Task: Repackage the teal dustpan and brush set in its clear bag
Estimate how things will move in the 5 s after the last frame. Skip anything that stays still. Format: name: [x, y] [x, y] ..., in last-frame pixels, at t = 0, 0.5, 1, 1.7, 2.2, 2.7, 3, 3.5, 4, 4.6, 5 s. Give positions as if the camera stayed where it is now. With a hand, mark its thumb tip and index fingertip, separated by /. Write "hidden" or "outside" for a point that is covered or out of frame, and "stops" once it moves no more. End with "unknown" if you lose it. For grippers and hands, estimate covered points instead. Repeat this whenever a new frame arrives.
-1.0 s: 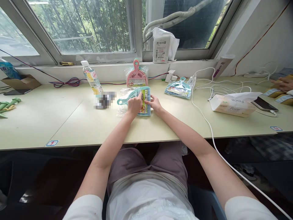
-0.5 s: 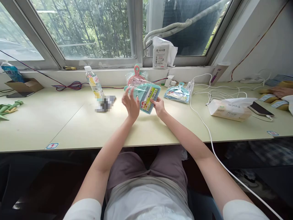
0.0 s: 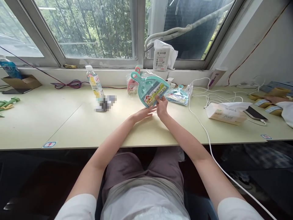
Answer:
teal dustpan and brush set in clear bag: [151, 89] [149, 88] [148, 91] [151, 92] [148, 94] [140, 96] [142, 96] [143, 98] [144, 100] stops
left hand: [153, 106]/[157, 104] [149, 100]/[151, 97] [148, 101]/[148, 97] [150, 102]/[151, 99] [146, 104]/[143, 99] [135, 103]/[136, 99] [136, 103]/[136, 100] [138, 106]/[140, 104] [138, 109]/[143, 107] [142, 105]/[139, 101] unknown
right hand: [155, 96]/[155, 94] [154, 96]/[155, 94] [152, 98]/[152, 95] [154, 98]/[156, 94] [153, 99]/[152, 98] [158, 103]/[154, 95] [154, 101]/[153, 94] [155, 99]/[155, 99] [153, 101]/[156, 98] [154, 101]/[154, 100] [148, 104]/[153, 98]

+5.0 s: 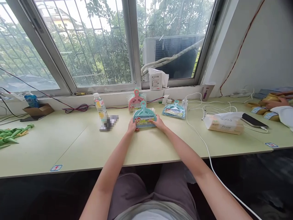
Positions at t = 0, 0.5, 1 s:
teal dustpan and brush set in clear bag: [145, 117] [151, 112] [182, 110]
right hand: [149, 120]/[153, 114] [155, 117]/[161, 107] [185, 117]/[194, 111]

